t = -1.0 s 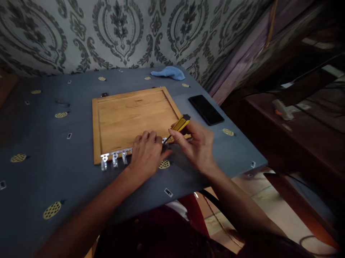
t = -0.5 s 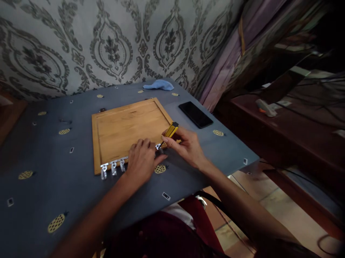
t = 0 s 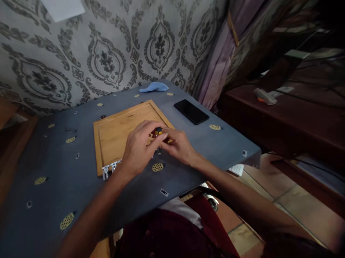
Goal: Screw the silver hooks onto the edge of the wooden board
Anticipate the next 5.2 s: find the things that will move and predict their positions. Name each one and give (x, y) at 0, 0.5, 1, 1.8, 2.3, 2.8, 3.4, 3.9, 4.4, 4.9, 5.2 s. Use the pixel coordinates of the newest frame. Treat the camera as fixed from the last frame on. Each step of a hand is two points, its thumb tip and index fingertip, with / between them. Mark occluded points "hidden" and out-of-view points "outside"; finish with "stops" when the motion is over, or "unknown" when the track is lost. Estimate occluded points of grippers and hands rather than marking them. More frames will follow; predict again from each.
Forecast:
yellow and black screwdriver: (157, 134) (153, 129) (150, 123) (155, 127) (156, 129) (150, 125) (156, 129) (162, 133) (152, 122) (158, 126) (158, 127)
left hand: (163, 133)/(165, 129) (159, 125)/(161, 124) (159, 112)/(160, 123) (152, 103)/(152, 113) (158, 109)/(158, 118) (161, 115)/(161, 117) (169, 118)/(168, 123) (163, 105)/(163, 118) (153, 97)/(157, 113) (155, 98)/(160, 116) (157, 100)/(160, 117)
right hand: (152, 139)/(159, 144) (158, 157)/(160, 156) (160, 157)/(161, 157) stops

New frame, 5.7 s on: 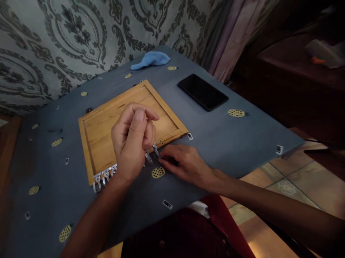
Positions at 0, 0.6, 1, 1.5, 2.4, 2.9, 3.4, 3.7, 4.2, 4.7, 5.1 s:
yellow and black screwdriver: (144, 143) (143, 145) (143, 146) (145, 147) hidden hidden (147, 133) (151, 132) (150, 122) (146, 127) (145, 132)
left hand: (149, 102)/(158, 124) (176, 131)/(187, 136) (139, 106)/(140, 116) (147, 112)/(149, 119) (132, 112)/(144, 122) (149, 116)/(157, 129) (168, 121)/(174, 116) (149, 96)/(155, 106) (170, 102)/(177, 116) (151, 98)/(160, 111) (137, 94)/(151, 115)

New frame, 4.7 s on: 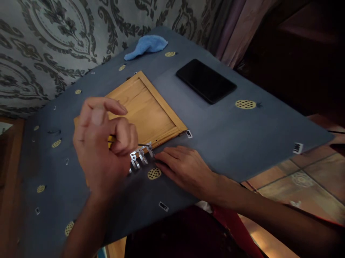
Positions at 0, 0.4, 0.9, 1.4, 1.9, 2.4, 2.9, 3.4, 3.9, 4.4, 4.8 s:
yellow and black screwdriver: (116, 140) (119, 143) (125, 150) (112, 141) (120, 136) (108, 145) (128, 147) (111, 143) (118, 150) (113, 151) (94, 159)
left hand: (121, 102)/(133, 118) (101, 99)/(127, 121) (107, 109)/(131, 130) (133, 111)/(140, 123) (150, 118)/(154, 123) (110, 109)/(111, 120) (127, 121)/(130, 126) (137, 121)/(144, 129) (132, 118)/(136, 125) (108, 116)/(109, 126) (77, 133)/(81, 137)

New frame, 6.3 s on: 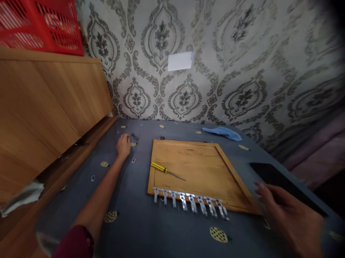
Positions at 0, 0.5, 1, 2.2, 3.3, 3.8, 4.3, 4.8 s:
silver hook: (135, 137) (135, 137) (134, 138) (157, 178) (245, 217) (236, 211) stops
left hand: (134, 138)/(130, 134) (135, 136)/(133, 132) (135, 138)/(134, 134) (153, 172)/(150, 174) (228, 213)/(230, 206) (230, 220)/(231, 200) (232, 219)/(234, 200) (234, 218)/(236, 201)

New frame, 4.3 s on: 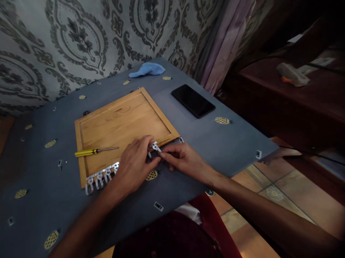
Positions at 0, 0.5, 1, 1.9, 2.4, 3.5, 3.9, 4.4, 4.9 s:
left hand: (156, 156)/(154, 140) (158, 154)/(156, 140) (156, 154)/(154, 138) (160, 157)/(156, 138) (159, 154)/(154, 137) (158, 157)/(152, 135) (151, 159)/(145, 136) (155, 158)/(150, 137) (155, 159)/(151, 138)
right hand: (159, 154)/(160, 163) (160, 153)/(160, 161) (158, 153)/(155, 154) (159, 151)/(154, 148) (166, 149)/(159, 147) (167, 155)/(156, 153) (164, 160)/(156, 153) (161, 157)/(156, 155) (162, 157)/(155, 156)

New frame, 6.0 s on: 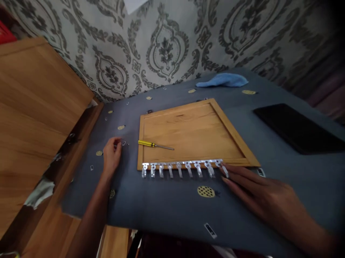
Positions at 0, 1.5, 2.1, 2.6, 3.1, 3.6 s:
left hand: (122, 142)/(123, 140) (203, 154)/(199, 156) (221, 159)/(216, 162) (223, 159)/(219, 162) (228, 161)/(222, 163) (227, 160)/(223, 164)

